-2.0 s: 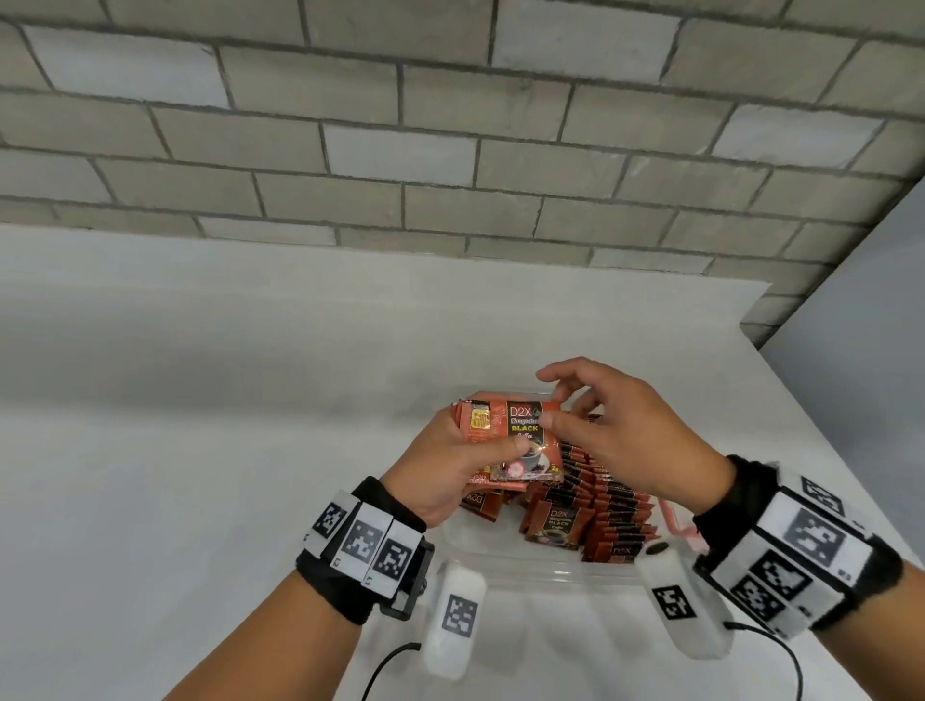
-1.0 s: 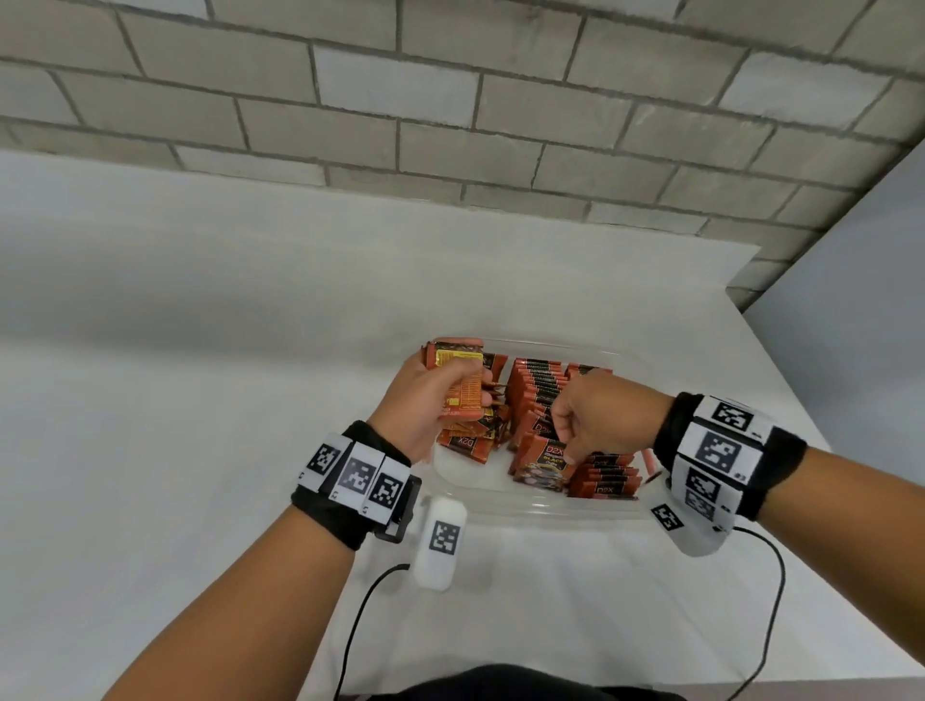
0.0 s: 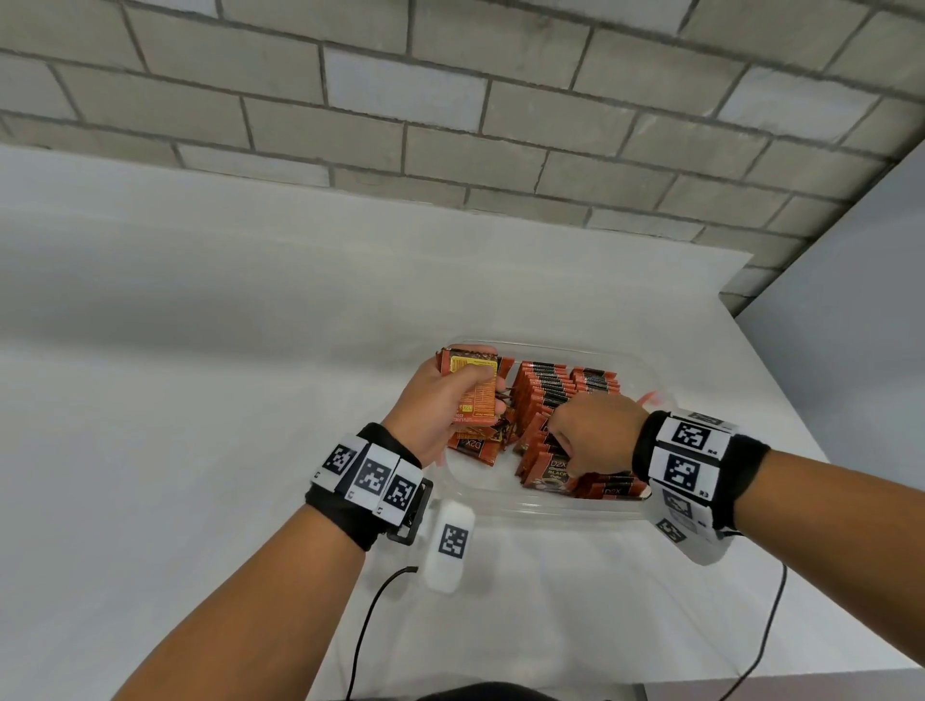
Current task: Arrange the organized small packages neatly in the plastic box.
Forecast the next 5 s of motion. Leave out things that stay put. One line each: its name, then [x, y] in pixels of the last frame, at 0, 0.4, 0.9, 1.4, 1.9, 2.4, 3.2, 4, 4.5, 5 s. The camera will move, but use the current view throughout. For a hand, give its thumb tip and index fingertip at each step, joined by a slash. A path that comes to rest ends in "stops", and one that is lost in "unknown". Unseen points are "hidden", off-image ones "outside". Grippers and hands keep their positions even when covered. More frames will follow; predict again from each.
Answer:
small stack of orange coffee sachets: [474, 384] [491, 401] [520, 404] [491, 373] [441, 364] [439, 370] [440, 369] [506, 382] [496, 369] [459, 392]
orange black-coffee sachet: hidden hidden [585, 374] [551, 381] [556, 448] [553, 459] [552, 468] [567, 471] [567, 471] hidden
orange black-coffee sachet: hidden hidden hidden hidden hidden hidden hidden [572, 342] [551, 387] [559, 465]
left hand: [491, 367]/[498, 355] [500, 386]/[513, 375] [562, 376]/[568, 379] [533, 388]/[543, 353] [469, 347]/[467, 324] [459, 346]/[457, 330] [455, 345]/[457, 338] [531, 331]/[537, 349] [530, 388]/[536, 345] [481, 369]/[487, 354]
right hand: [564, 471]/[576, 455] [569, 429]/[587, 423] [585, 368]/[601, 363] [557, 381]/[557, 348] [561, 450]/[568, 440] [575, 452]/[589, 457] [569, 461]/[576, 457] [572, 367]/[591, 366] [556, 375]/[541, 340] [564, 461]/[561, 456]

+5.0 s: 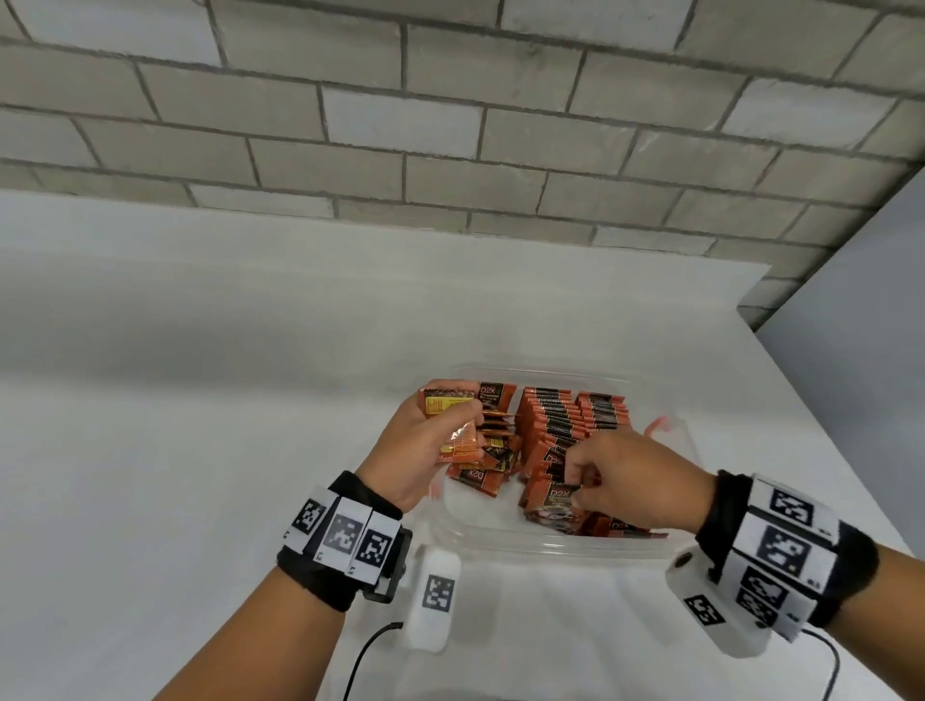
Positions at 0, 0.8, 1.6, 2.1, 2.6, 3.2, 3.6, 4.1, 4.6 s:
small stack of orange coffee sachets: [454, 425] [451, 430] [528, 425] [536, 424] [570, 496] [560, 506] [555, 512] [560, 520] [560, 520]
orange black-coffee sachet: [558, 502] [557, 514] [574, 512] [574, 512] hidden hidden hidden hidden hidden
left hand: [476, 401]/[483, 385] [460, 393]/[476, 387] [542, 413]/[549, 410] [533, 411]/[539, 397] [539, 394]/[540, 415] [551, 427]/[554, 438] [547, 426]/[544, 437] [549, 429]/[553, 446] [551, 428]/[552, 446]
right hand: [566, 495]/[563, 490] [576, 495]/[585, 500] [540, 423]/[550, 404] [559, 463]/[566, 452] [594, 491]/[588, 476] [581, 505]/[592, 500] [566, 510]/[576, 498] [581, 453]/[579, 458] [584, 452]/[589, 468]

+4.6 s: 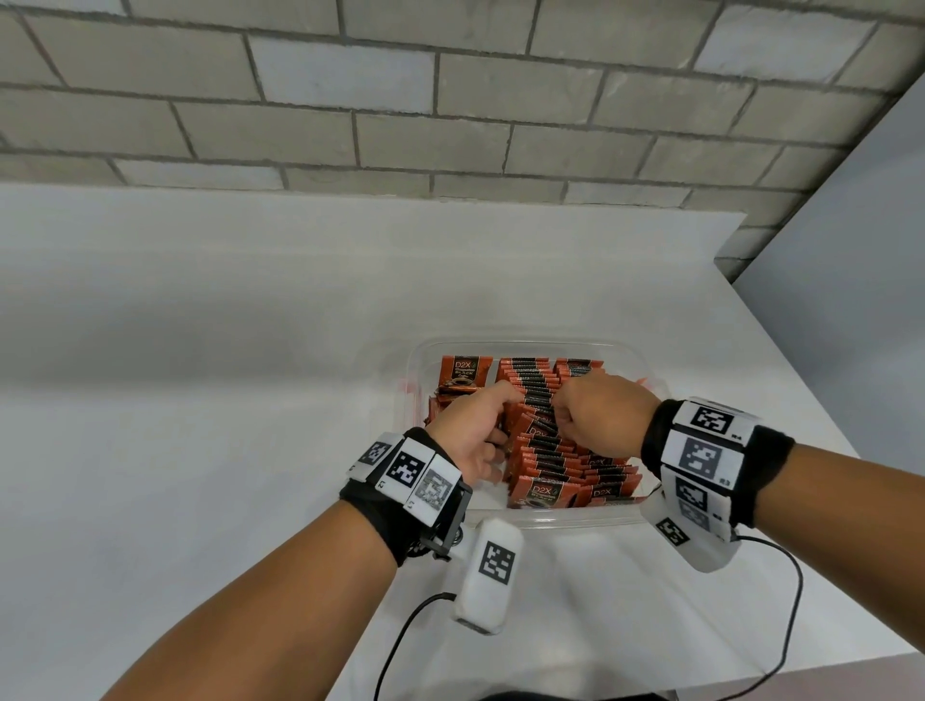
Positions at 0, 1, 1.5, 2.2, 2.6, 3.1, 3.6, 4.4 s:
thick bunch of orange coffee sachets: [468, 446] [468, 446] [468, 446] [468, 446] [468, 446] [468, 446] [468, 446] [431, 435]
left hand: [528, 400]/[530, 418] [527, 392]/[522, 405] [530, 392]/[528, 405] [530, 390]/[524, 404] [526, 387]/[520, 401] [530, 390]/[534, 406] [464, 338]/[479, 353] [407, 412]/[398, 391]
right hand: [564, 421]/[570, 437] [554, 415]/[565, 423] [548, 417]/[560, 429] [554, 420]/[562, 430] [551, 420]/[556, 429] [550, 414]/[558, 424] [544, 394]/[549, 397] [458, 389]/[449, 394]

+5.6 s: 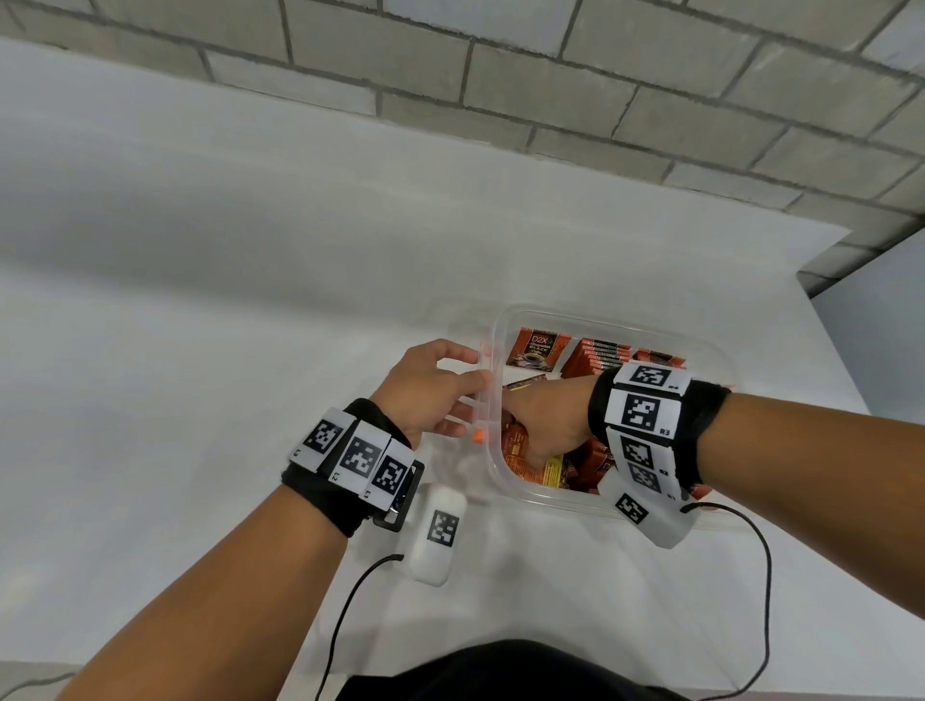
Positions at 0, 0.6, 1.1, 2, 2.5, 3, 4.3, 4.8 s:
thick bunch of orange coffee sachets: [529, 445] [541, 447] [658, 334] [698, 316] [702, 325] [697, 292] [704, 324] [734, 331]
left hand: [490, 371]/[481, 358] [491, 369]/[478, 357] [595, 283]/[562, 292] [649, 326]/[657, 297] [664, 347]/[673, 320] [649, 317]/[669, 322] [635, 314]/[650, 304] [674, 315]/[686, 307]
right hand: [525, 472]/[498, 418] [532, 465]/[506, 414] [634, 341]/[615, 310] [710, 317]/[709, 291] [694, 324]/[683, 303] [688, 308]/[667, 299] [703, 329]/[692, 306] [725, 335]/[700, 310]

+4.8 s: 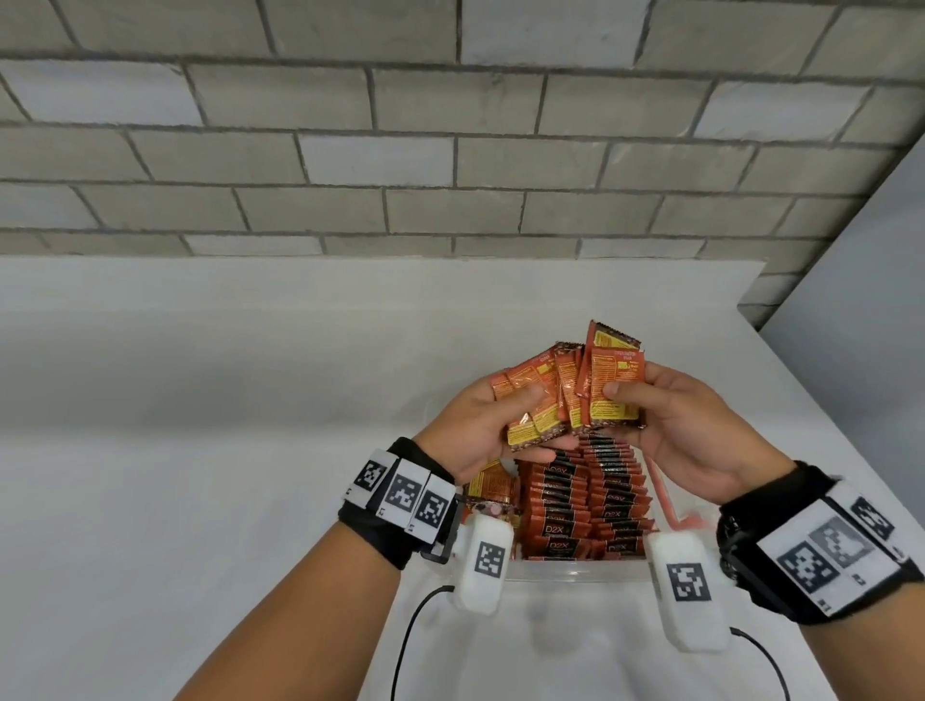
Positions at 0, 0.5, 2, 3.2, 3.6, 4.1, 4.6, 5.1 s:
thick bunch of orange coffee sachets: [569, 387] [542, 391] [538, 400] [487, 387] [481, 399] [448, 410] [455, 417] [462, 420]
orange black-coffee sachet: hidden hidden hidden [539, 391] [562, 422] [559, 541] [548, 544] [548, 549]
left hand: [543, 379]/[560, 370] [559, 388]/[577, 379] [541, 406]/[560, 392] [532, 389]/[534, 373] [512, 393]/[515, 384] [471, 398]/[476, 396] [477, 403]/[483, 404] [478, 409]/[484, 404]
right hand: [601, 388]/[583, 368] [531, 399]/[516, 366] [503, 457]/[517, 324] [562, 400]/[563, 372] [584, 428]/[573, 411] [562, 526]/[538, 522] [554, 528]/[560, 534] [556, 538]/[565, 542]

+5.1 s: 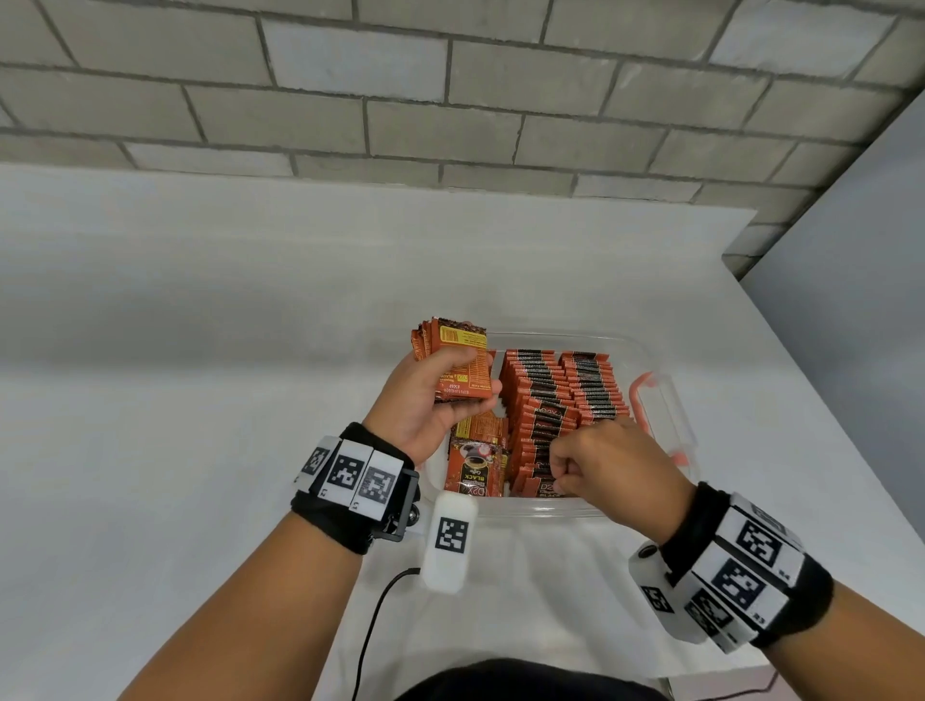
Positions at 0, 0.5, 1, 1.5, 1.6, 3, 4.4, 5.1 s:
thick bunch of orange coffee sachets: [457, 360] [484, 375] [485, 360] [495, 364] [483, 361] [504, 390] [498, 361] [470, 370]
orange black-coffee sachet: hidden [522, 389] [532, 371] [558, 409] [564, 455] [549, 484] [549, 484] hidden
orange black-coffee sachet: hidden hidden hidden hidden hidden [536, 408] [541, 412] [558, 487]
left hand: [475, 348]/[480, 344] [533, 391]/[544, 346] [529, 354]/[536, 340] [533, 371]/[532, 335] [513, 364]/[513, 328] [552, 413]/[562, 381] [535, 378]/[538, 362] [495, 357]/[504, 354]
right hand: [547, 476]/[556, 480] [553, 376]/[552, 336] [542, 412]/[556, 403] [572, 391]/[558, 373] [573, 430]/[560, 425] [557, 380]/[559, 335] [556, 396]/[543, 370] [567, 482]/[557, 481]

